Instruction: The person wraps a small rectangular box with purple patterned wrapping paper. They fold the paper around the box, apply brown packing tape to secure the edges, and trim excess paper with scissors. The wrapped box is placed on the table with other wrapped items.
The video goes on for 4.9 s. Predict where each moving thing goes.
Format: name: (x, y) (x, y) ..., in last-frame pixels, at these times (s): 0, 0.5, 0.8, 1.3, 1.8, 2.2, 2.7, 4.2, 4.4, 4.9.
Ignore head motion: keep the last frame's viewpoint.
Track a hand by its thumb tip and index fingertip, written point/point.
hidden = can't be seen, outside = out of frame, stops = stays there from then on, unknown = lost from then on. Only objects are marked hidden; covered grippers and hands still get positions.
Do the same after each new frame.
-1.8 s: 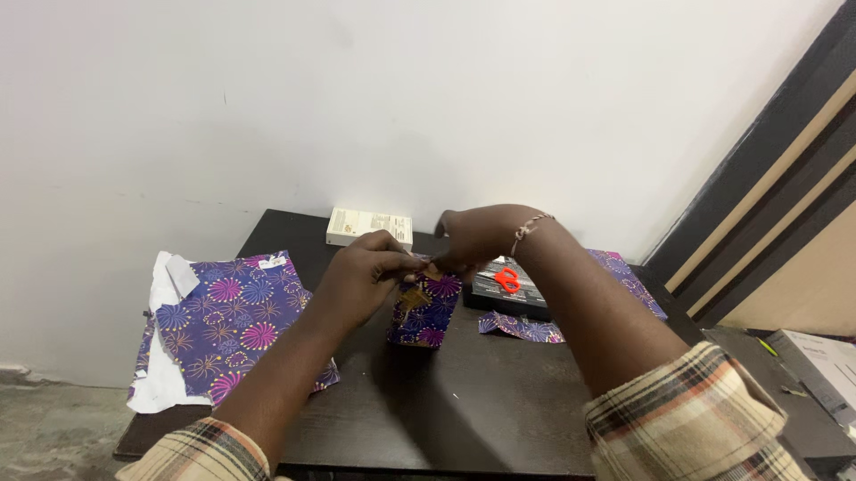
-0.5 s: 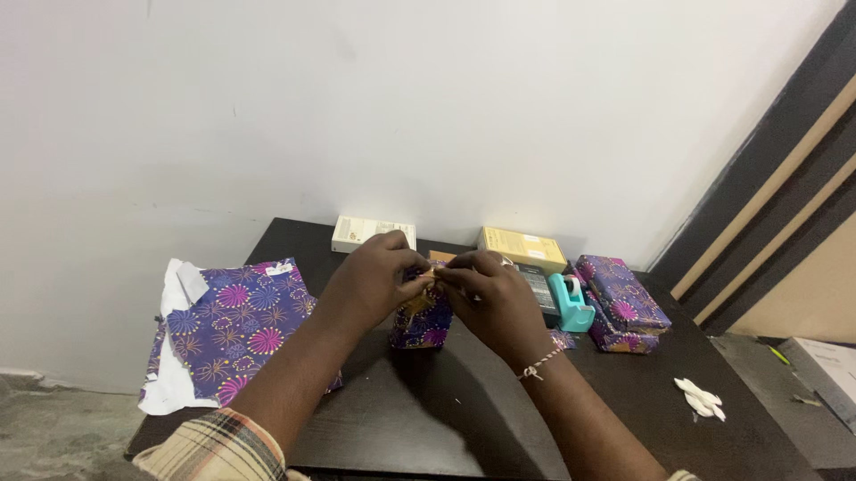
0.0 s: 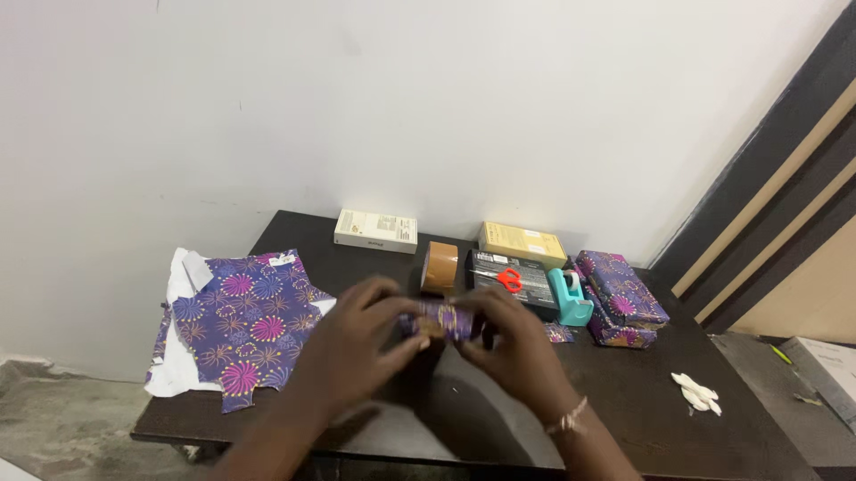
small box wrapped in purple paper: (439, 322) (439, 349) (481, 362) (522, 378) (652, 330) (639, 345) (626, 334) (645, 366) stops
crumpled white scrap: (697, 393) (697, 393) (697, 393) (697, 393) (697, 393) (697, 393) (676, 369) hidden hidden hidden
narrow strip of purple wrapping paper: (556, 334) (556, 334) (556, 334) (556, 334) (556, 334) (556, 334) (556, 334) (525, 320) (512, 335) hidden
left hand: (420, 346)/(408, 312) (411, 372)/(413, 388) (449, 392)/(443, 390) (505, 343)/(499, 346) (600, 315)/(577, 297) (625, 335)/(616, 297) (609, 359)/(606, 315) (387, 389)/(381, 369) (389, 383)/(384, 357) (393, 382)/(390, 369)
right hand: (457, 344)/(457, 307) (466, 432)/(452, 392) (509, 374)/(511, 343) (523, 385)/(537, 355) (675, 356)/(666, 346) (636, 357)/(626, 365) (653, 369)/(675, 359) (503, 352)/(525, 315) (491, 379)/(512, 347) (463, 437)/(455, 417)

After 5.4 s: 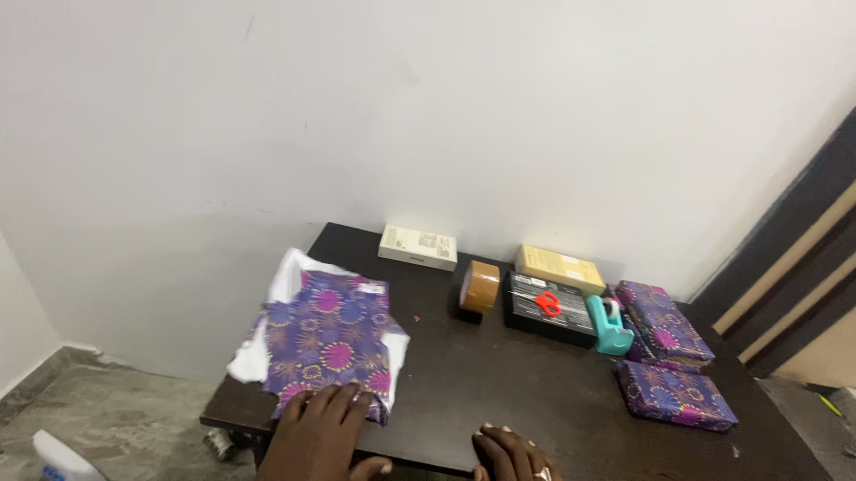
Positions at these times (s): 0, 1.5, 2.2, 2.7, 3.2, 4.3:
notched purple wrapping paper sheet with sticker: (332, 345) (224, 300) (236, 293) (448, 175) (657, 269) (680, 358)
white-backed wrapping paper sheet with folded corner: (267, 334) (336, 353) (466, 403) (504, 409) (507, 388) (518, 410)
left hand: (379, 461)/(353, 393) (137, 352)/(140, 357) (121, 275)/(107, 278) (457, 257)/(451, 242) (631, 323)/(645, 309) (481, 409)/(477, 373)
right hand: (473, 458)/(481, 432) (416, 326)/(420, 330) (525, 365)/(524, 375) (545, 385)/(549, 385) (545, 388)/(544, 376) (535, 392)/(546, 353)

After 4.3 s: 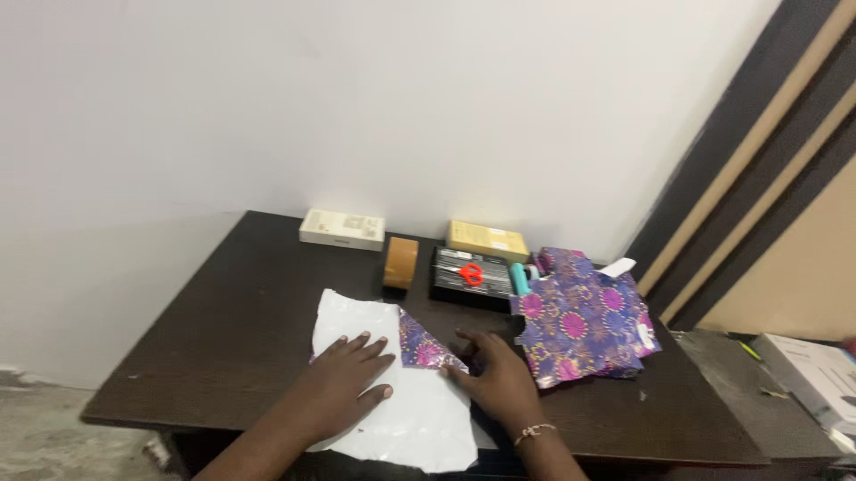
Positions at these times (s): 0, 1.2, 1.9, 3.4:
left hand: (387, 389)/(390, 355) (374, 403)/(385, 360) (371, 394)/(382, 352) (352, 392)/(368, 346)
right hand: (444, 367)/(459, 329) (451, 343)/(462, 343) (414, 343)/(410, 327) (425, 319)/(425, 294)

